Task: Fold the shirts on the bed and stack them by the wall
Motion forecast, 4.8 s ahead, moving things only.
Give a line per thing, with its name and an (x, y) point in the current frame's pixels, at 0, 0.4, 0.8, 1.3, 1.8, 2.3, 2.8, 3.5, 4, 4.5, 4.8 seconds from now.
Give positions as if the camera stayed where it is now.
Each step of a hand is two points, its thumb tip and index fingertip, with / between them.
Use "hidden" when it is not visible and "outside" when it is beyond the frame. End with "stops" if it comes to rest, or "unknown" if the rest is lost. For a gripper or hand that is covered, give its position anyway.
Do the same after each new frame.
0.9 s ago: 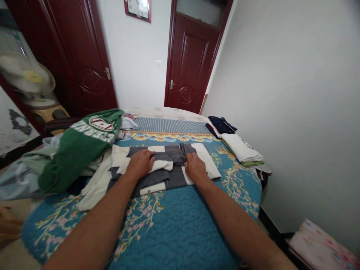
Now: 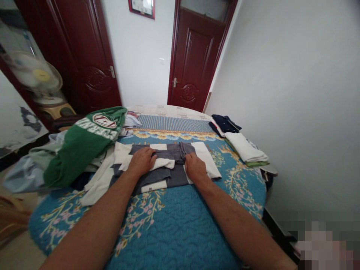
grey and white striped shirt: (159, 167) (160, 165) (157, 166) (155, 166) (154, 167) (155, 166) (154, 166) (161, 165) (165, 164) (187, 162) (183, 162)
left hand: (156, 155)/(156, 153) (157, 154)/(158, 149) (180, 162)/(186, 155) (192, 173)/(191, 162) (195, 179)/(190, 161) (195, 179)/(188, 159) (195, 178)/(188, 159) (196, 181)/(189, 160) (195, 180)/(189, 160) (181, 164)/(175, 153) (171, 163)/(164, 153)
right hand: (187, 160)/(186, 160) (186, 164)/(186, 163) (190, 162)/(188, 165) (194, 160)/(195, 152) (192, 147)/(198, 143) (197, 146)/(200, 142) (207, 162)/(210, 155) (205, 153)/(204, 155) (206, 152)/(206, 152) (222, 153)/(225, 151) (223, 152)/(225, 153)

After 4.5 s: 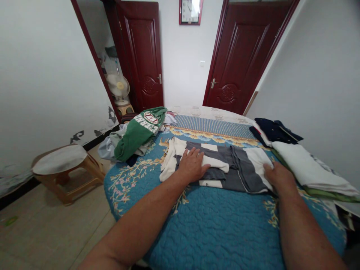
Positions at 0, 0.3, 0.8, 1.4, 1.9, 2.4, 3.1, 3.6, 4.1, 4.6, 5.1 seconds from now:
grey and white striped shirt: (217, 165) (212, 164) (212, 164) (212, 163) (205, 161) (198, 160) (198, 160) (196, 160) (196, 159) (194, 158) (190, 158)
left hand: (210, 165)/(205, 153) (200, 162)/(194, 151) (189, 155)/(188, 149) (189, 156)/(188, 149) (189, 156)/(188, 150) (190, 157)/(189, 151) (206, 166)/(202, 156) (206, 168)/(206, 155) (203, 171)/(207, 161) (216, 172)/(210, 155) (214, 172)/(206, 153)
right hand: (265, 165)/(270, 164) (267, 164)/(270, 166) (267, 165)/(268, 166) (269, 156)/(269, 157) (240, 143)/(243, 141) (204, 157)/(205, 152) (230, 162)/(224, 158) (221, 168)/(223, 157) (220, 167)/(225, 156) (219, 168)/(226, 157) (211, 150)/(219, 146)

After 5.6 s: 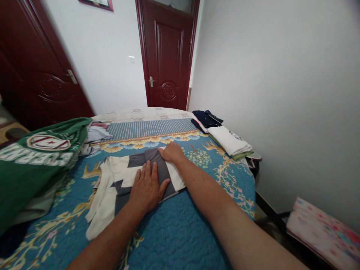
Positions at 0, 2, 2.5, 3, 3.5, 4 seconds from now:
grey and white striped shirt: (138, 178) (151, 177) (178, 167) (170, 168) (157, 174) (158, 174)
left hand: (167, 179)/(155, 164) (94, 180)/(98, 182) (118, 179)/(121, 177) (121, 177)/(124, 176) (130, 177)/(132, 175) (141, 183)/(142, 173)
right hand: (158, 148)/(168, 145) (176, 160)/(177, 162) (197, 151)/(195, 153) (170, 143)/(175, 144) (161, 169)/(160, 166) (168, 167)/(163, 160)

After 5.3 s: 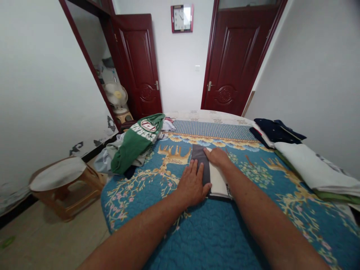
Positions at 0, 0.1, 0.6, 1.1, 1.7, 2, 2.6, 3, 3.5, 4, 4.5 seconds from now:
left hand: (211, 185)/(202, 164) (211, 185)/(202, 164) (209, 184)/(201, 164) (209, 169)/(205, 160) (208, 154)/(201, 147) (204, 148)/(197, 142) (190, 144)/(192, 141) (221, 160)/(222, 155) (220, 152)/(218, 149) (198, 174)/(198, 161) (194, 168)/(196, 166)
right hand: (204, 149)/(211, 152) (206, 148)/(212, 151) (210, 161)/(214, 153) (210, 177)/(216, 163) (211, 177)/(218, 162) (211, 177)/(218, 162) (212, 176)/(220, 162) (219, 173)/(227, 166) (218, 174)/(227, 167) (218, 175)/(227, 167) (222, 166)/(222, 171)

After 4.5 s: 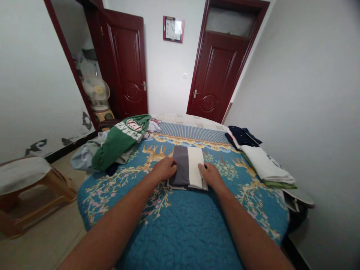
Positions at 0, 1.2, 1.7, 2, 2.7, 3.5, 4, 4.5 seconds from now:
grey and white striped shirt: (188, 167) (184, 159) (184, 164) (177, 155) (182, 155) (258, 115) (251, 124) (246, 131)
right hand: (199, 165)/(199, 169) (174, 177)/(178, 162) (199, 160)/(200, 156) (204, 155)/(199, 162) (192, 158)/(192, 154) (261, 118)/(263, 113) unknown

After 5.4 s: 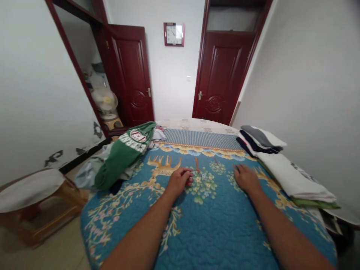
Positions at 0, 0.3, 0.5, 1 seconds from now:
green shirt with white logo: (124, 152) (124, 152) (124, 152) (133, 146)
left hand: (192, 171)/(191, 172) (191, 172)/(193, 171) (174, 164)/(172, 155) (128, 163)/(120, 155)
right hand: (235, 170)/(235, 166) (239, 179)/(237, 174) (240, 179)/(240, 176) (241, 179)/(240, 176)

